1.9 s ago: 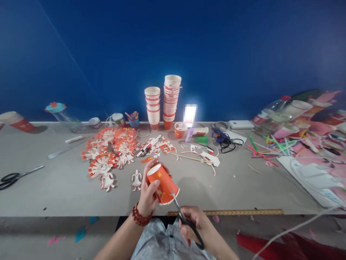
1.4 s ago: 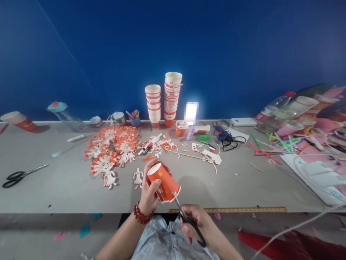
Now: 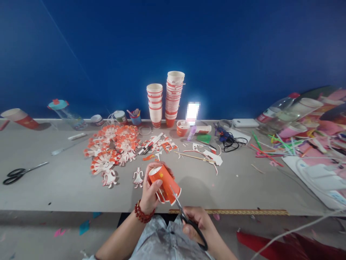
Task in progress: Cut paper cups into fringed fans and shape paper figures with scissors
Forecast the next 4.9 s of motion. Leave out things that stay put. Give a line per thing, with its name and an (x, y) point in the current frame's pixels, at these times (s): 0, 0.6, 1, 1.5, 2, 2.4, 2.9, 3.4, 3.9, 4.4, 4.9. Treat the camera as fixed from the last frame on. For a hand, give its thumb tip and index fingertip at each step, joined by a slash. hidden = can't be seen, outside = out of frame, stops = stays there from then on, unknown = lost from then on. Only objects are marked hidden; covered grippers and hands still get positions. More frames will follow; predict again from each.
orange paper cup with slit sides: (164, 184) (166, 185) (168, 187) (169, 187) (169, 190) (172, 191) (171, 192) (173, 190) (162, 179) (165, 183) (166, 183)
black-handled scissors: (184, 216) (184, 217) (184, 218) (185, 216) (184, 216) (185, 214) (184, 214) (184, 213) (191, 227) (183, 218) (183, 217)
left hand: (162, 180)/(161, 168) (161, 181)/(161, 170) (164, 184)/(163, 172) (165, 184)/(163, 173) (166, 186)/(165, 174) (169, 189)/(168, 176) (170, 191)/(169, 178) (171, 190)/(169, 167) (156, 172)/(160, 159) (163, 181)/(160, 160) (164, 180)/(162, 163)
right hand: (186, 229)/(193, 228) (185, 230)/(194, 228) (185, 233)/(191, 231) (186, 230)/(188, 231) (182, 229)/(188, 230) (181, 226)/(185, 228) (181, 227)/(185, 228) (177, 222)/(185, 225) (189, 253)/(200, 242) (183, 231)/(186, 232) (182, 229)/(187, 230)

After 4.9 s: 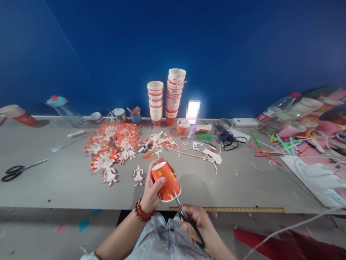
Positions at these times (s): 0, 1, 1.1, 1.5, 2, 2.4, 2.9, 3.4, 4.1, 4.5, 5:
orange paper cup with slit sides: (166, 181) (167, 182) (167, 181) (166, 182) (168, 184) (170, 186) (171, 188) (172, 190) (172, 190) (170, 188) (168, 176)
black-handled scissors: (183, 214) (183, 213) (183, 213) (184, 214) (184, 214) (184, 214) (185, 213) (186, 212) (187, 212) (186, 213) (199, 178)
left hand: (165, 178)/(162, 161) (166, 179)/(164, 163) (165, 179)/(163, 163) (166, 179)/(162, 163) (167, 181)/(164, 164) (169, 184)/(166, 168) (171, 187)/(168, 171) (174, 190)/(170, 172) (174, 190)/(170, 171) (171, 186)/(168, 169) (159, 161)/(165, 163)
right hand: (183, 226)/(187, 227) (184, 228)/(188, 229) (185, 227)/(188, 228) (185, 226)/(191, 227) (184, 228)/(189, 229) (182, 228)/(186, 228) (182, 226)/(184, 226) (181, 223)/(183, 224) (181, 223)/(186, 224) (178, 224)/(185, 226) (199, 187)/(204, 185)

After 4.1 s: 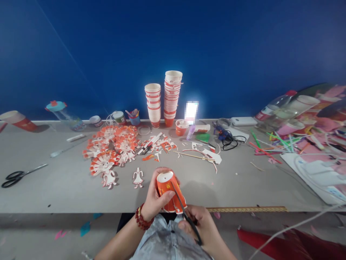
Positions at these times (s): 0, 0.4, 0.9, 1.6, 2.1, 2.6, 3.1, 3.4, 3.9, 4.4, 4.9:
orange paper cup with slit sides: (171, 191) (169, 189) (168, 177) (172, 174) (181, 186) (176, 183) (173, 186) (172, 189) stops
black-handled scissors: (185, 213) (184, 215) (197, 177) (206, 184) stops
left hand: (173, 192)/(169, 173) (170, 187)/(166, 170) (158, 162)/(164, 164) (167, 170)/(172, 163) (180, 185)/(181, 171) (170, 174)/(176, 168) (159, 186)/(165, 178) (156, 191)/(163, 183) (154, 195)/(162, 187) (154, 194)/(163, 185) (159, 189)/(169, 171)
right hand: (180, 225)/(186, 226) (177, 226)/(185, 227) (199, 187)/(204, 186) (191, 179)/(190, 171) (187, 176)/(187, 182) (185, 181)/(182, 170) (187, 180)/(187, 170) (186, 180)/(183, 173) (188, 177)/(184, 179) (188, 176)/(186, 178) (189, 177)/(187, 179)

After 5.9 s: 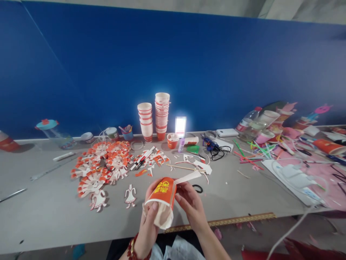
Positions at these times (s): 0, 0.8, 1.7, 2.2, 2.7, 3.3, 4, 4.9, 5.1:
orange paper cup with slit sides: (163, 200) (163, 196) (167, 202) (168, 204) (170, 207) (171, 207) (167, 201) (168, 209) (168, 209)
left hand: (155, 200)/(158, 181) (163, 201)/(157, 180) (160, 215)/(161, 186) (158, 211)/(161, 185) (161, 214)/(164, 187) (173, 217)/(173, 186) (164, 201)/(166, 182) (156, 208)/(168, 189) (156, 207)/(168, 188)
right hand: (176, 195)/(174, 183) (175, 194)/(175, 180) (181, 187)/(177, 191) (182, 188)/(180, 192) (182, 186)/(182, 194) (179, 184)/(177, 190) (181, 201)/(176, 181) (180, 194)/(178, 199) (181, 194)/(179, 199)

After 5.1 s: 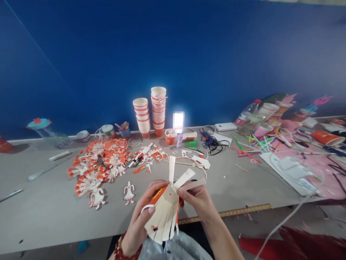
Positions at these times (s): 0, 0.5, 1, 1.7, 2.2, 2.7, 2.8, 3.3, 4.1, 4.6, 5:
orange paper cup with slit sides: (165, 206) (164, 203) (164, 201) (165, 204) (163, 201) (163, 199) (165, 200) (163, 201) (162, 196) (162, 197) (165, 200)
left hand: (152, 205)/(165, 185) (156, 202)/(163, 182) (161, 205)/(161, 181) (151, 206)/(161, 184) (155, 205)/(156, 181) (157, 204)/(155, 180) (159, 206)/(156, 180) (152, 203)/(155, 179) (158, 194)/(152, 174) (158, 198)/(154, 176) (157, 201)/(156, 179)
right hand: (178, 191)/(177, 195) (183, 195)/(173, 188) (180, 201)/(175, 181) (176, 190)/(174, 191) (186, 204)/(174, 183) (181, 200)/(174, 185) (178, 196)/(173, 184) (173, 188)/(173, 193) (183, 206)/(172, 181) (180, 196)/(175, 184) (175, 189)/(173, 190)

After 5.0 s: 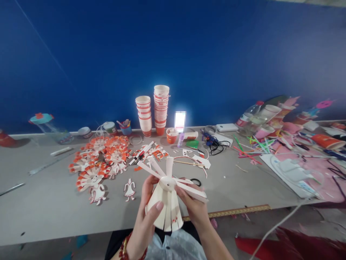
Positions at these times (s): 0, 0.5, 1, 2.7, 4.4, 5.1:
orange paper cup with slit sides: (166, 198) (167, 200) (172, 204) (170, 203) stops
left hand: (159, 198)/(157, 176) (154, 203)/(156, 177) (167, 192)/(170, 184) (165, 188)/(166, 185) (163, 187)/(165, 188) (159, 189)/(159, 187)
right hand: (176, 187)/(174, 188) (177, 187)/(176, 187) (177, 189)/(176, 187) (186, 196)/(175, 188) (176, 192)/(174, 189) (184, 204)/(176, 188)

